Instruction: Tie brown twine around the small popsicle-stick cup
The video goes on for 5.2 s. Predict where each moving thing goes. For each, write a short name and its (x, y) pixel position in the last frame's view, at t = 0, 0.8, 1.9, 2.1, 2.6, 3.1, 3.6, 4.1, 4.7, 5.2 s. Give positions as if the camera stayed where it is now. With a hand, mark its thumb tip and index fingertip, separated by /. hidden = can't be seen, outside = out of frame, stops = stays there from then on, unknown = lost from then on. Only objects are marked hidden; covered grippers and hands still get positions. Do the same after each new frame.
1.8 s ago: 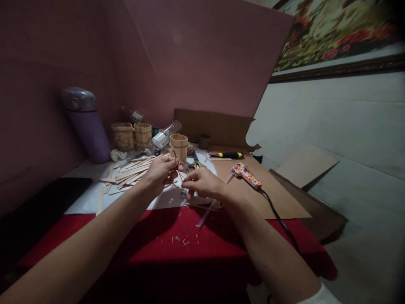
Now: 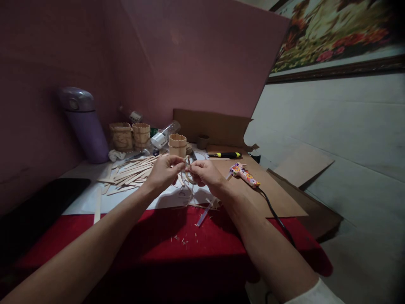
left hand: (188, 165)/(188, 167) (191, 169)/(186, 172) (190, 166)/(182, 168) (192, 167)/(186, 171) (190, 166)/(184, 172) (193, 174)/(193, 177) (193, 166)/(190, 170) (187, 165)/(179, 172) (189, 167)/(186, 172) (192, 168)/(187, 173)
right hand: (187, 168)/(191, 172) (191, 168)/(191, 173) (187, 161)/(184, 170) (184, 169)/(185, 179) (188, 167)/(190, 175) (189, 159)/(197, 170) (184, 165)/(193, 174) (185, 169)/(187, 177) (188, 168)/(188, 176) (189, 169)/(188, 177)

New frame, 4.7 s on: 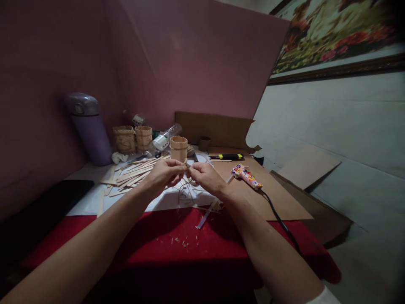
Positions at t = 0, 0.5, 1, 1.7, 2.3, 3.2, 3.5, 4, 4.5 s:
brown twine: (187, 172) (187, 174) (177, 172) (187, 170) (188, 169) (184, 171) (186, 168) (186, 167) (179, 170)
left hand: (190, 169)/(186, 173) (192, 170)/(187, 174) (183, 159)/(178, 165) (191, 163)/(186, 170) (192, 166)/(185, 173) (186, 170)/(185, 178) (186, 168)/(183, 173) (187, 163)/(185, 162) (177, 150)/(180, 165)
right hand: (189, 170)/(189, 178) (190, 171)/(189, 179) (177, 180)/(174, 187) (181, 167)/(187, 180) (184, 169)/(184, 180) (187, 170)/(189, 181) (186, 164)/(193, 173) (183, 171)/(191, 176) (180, 179)/(186, 185)

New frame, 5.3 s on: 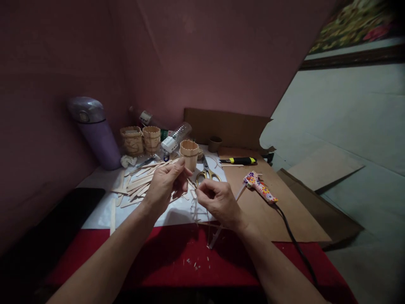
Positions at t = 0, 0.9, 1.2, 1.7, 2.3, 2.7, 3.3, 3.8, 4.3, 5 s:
brown twine: (193, 185) (206, 185) (205, 185) (205, 183) (201, 183) (200, 187) (203, 183) (205, 185) (197, 184) (200, 180)
left hand: (185, 160)/(192, 176) (204, 186)/(204, 187) (202, 180)/(201, 191) (202, 178)/(202, 191) (204, 184)/(201, 190) (202, 188)/(203, 189) (208, 190)/(198, 196) (208, 192)/(203, 198) (198, 182)/(195, 185) (196, 175)/(189, 180)
right hand: (198, 191)/(201, 199) (212, 183)/(209, 184) (208, 184)/(206, 180) (210, 181)/(208, 187) (201, 186)/(204, 190) (200, 189)/(203, 194) (202, 177)/(204, 184) (204, 174)/(206, 181) (199, 183)/(202, 192) (205, 175)/(203, 182)

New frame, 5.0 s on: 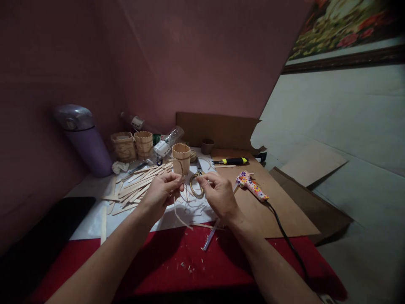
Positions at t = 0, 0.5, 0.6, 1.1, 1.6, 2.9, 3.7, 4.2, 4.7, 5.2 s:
brown twine: (191, 182) (190, 188) (190, 189) (190, 188) (196, 192) (186, 186) (190, 183) (191, 188) (192, 186) (192, 183)
left hand: (187, 179)/(181, 183) (194, 185)/(188, 191) (195, 186)/(189, 192) (190, 186)/(189, 191) (195, 196)/(197, 203) (185, 181)/(184, 185) (192, 181)/(188, 186) (194, 186)/(190, 192) (193, 188)/(192, 192) (190, 183)/(190, 188)
right hand: (196, 177)/(195, 185) (189, 186)/(191, 196) (189, 186)/(191, 197) (190, 187)/(193, 196) (192, 182)/(200, 191) (185, 189)/(186, 195) (193, 179)/(188, 188) (190, 186)/(191, 196) (192, 182)/(198, 193) (195, 180)/(197, 188)

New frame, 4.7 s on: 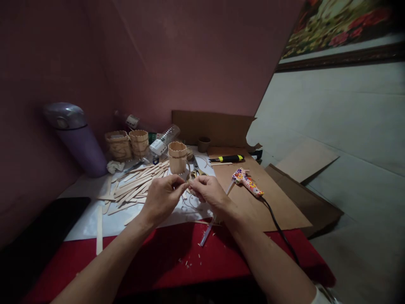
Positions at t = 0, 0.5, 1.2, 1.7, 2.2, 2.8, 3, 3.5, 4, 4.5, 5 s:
left hand: (189, 186)/(189, 189) (187, 181)/(187, 185) (189, 187)/(191, 191) (184, 179)/(181, 184) (190, 179)/(185, 185) (190, 183)/(185, 192) (187, 181)/(184, 188) (192, 187)/(187, 196) (192, 181)/(186, 191) (192, 187)/(188, 191) (182, 182)/(181, 187)
right hand: (188, 180)/(194, 190) (191, 178)/(194, 186) (190, 188)/(190, 192) (180, 198)/(182, 209) (188, 176)/(185, 189) (188, 185)/(189, 196) (188, 184)/(192, 192) (190, 180)/(195, 187) (187, 186)/(191, 190) (191, 188)/(193, 192) (183, 192)/(184, 196)

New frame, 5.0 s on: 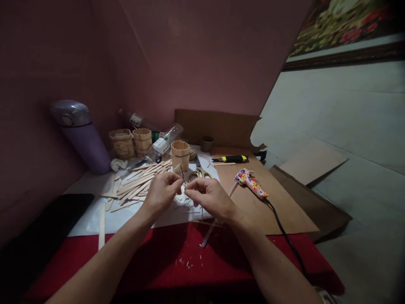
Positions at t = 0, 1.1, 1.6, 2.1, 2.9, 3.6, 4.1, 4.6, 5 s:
brown twine: (184, 182) (189, 182) (191, 178) (190, 178) (189, 183) (191, 187) (182, 183) (189, 182) (189, 184)
left hand: (185, 181)/(183, 186) (190, 183)/(188, 188) (196, 195)/(203, 197) (193, 196)/(198, 197) (187, 185)/(189, 192) (192, 188)/(189, 195) (186, 175)/(183, 181) (195, 182)/(188, 189) (193, 183)/(187, 192)
right hand: (185, 191)/(186, 195) (187, 183)/(191, 193) (192, 179)/(197, 189) (191, 184)/(195, 191) (190, 185)/(194, 191) (193, 187)/(194, 193) (185, 202)/(184, 211) (190, 181)/(185, 191) (189, 186)/(190, 198)

